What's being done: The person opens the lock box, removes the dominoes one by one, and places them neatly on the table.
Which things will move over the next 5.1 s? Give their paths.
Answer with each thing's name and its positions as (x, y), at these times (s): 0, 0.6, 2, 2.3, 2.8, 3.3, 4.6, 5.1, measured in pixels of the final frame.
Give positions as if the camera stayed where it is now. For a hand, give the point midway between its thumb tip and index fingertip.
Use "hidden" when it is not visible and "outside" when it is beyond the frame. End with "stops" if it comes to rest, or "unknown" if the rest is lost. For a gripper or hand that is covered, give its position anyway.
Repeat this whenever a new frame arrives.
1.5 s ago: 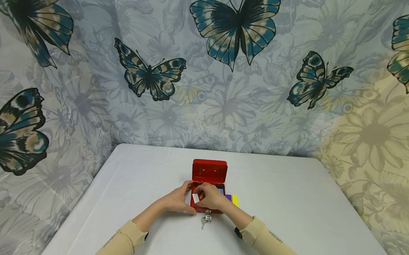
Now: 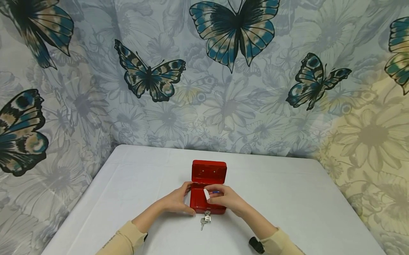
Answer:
white domino: (206, 194) (221, 192) (241, 200) stops
right hand: (212, 195) (227, 192) (246, 201) (245, 202) (245, 203) (246, 204) (250, 197) (245, 192)

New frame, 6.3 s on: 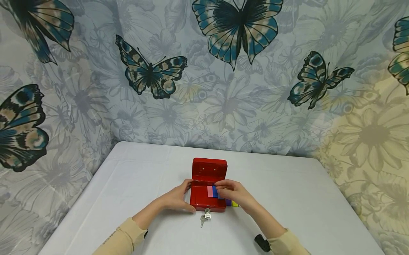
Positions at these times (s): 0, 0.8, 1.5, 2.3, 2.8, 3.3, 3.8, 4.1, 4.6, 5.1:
pink domino: (210, 191) (210, 191) (208, 193) (207, 193) (206, 193) (203, 195) (199, 197) (198, 197) stops
right hand: (222, 188) (216, 191) (211, 193) (212, 193) (212, 192) (209, 194) (205, 196) (204, 198) (201, 198) (200, 198)

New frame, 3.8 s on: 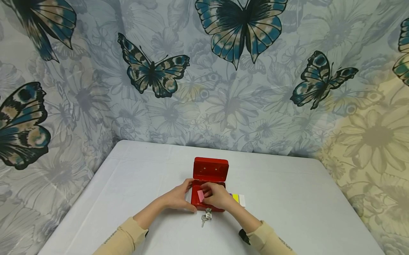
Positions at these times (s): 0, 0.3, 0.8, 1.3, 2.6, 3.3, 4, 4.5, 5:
pink domino: (201, 196) (199, 197) (197, 197) (196, 197) (201, 196) (206, 195) (213, 195) (221, 193) (230, 195)
right hand: (207, 196) (205, 197) (202, 198) (201, 198) (204, 198) (209, 197) (216, 196) (224, 195) (234, 195)

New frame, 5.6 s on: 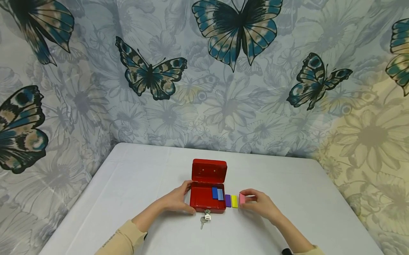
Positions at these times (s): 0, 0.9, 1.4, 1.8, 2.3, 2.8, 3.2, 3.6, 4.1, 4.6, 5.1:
right hand: (246, 200) (253, 203) (251, 203) (253, 203) (253, 203) (252, 203) (253, 203) (254, 201) (256, 199) (255, 195) (252, 191)

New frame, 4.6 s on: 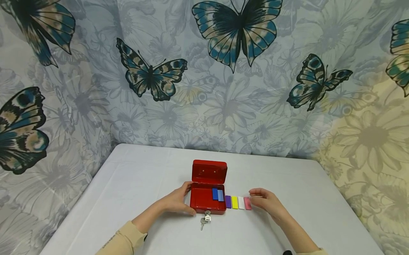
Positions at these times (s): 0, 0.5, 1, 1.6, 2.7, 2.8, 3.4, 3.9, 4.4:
right hand: (256, 196) (252, 192) (245, 190) (234, 189) (221, 193) (221, 194) (217, 196) (216, 197) (213, 199)

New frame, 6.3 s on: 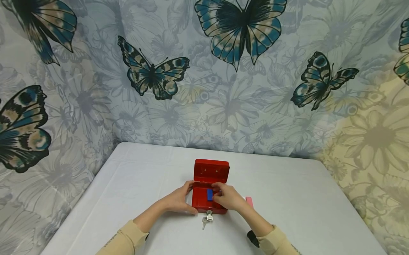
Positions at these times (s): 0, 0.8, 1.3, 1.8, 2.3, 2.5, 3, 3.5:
dark blue domino: (210, 195) (204, 196) (200, 197) stops
right hand: (218, 194) (211, 196) (205, 198) (203, 199) stops

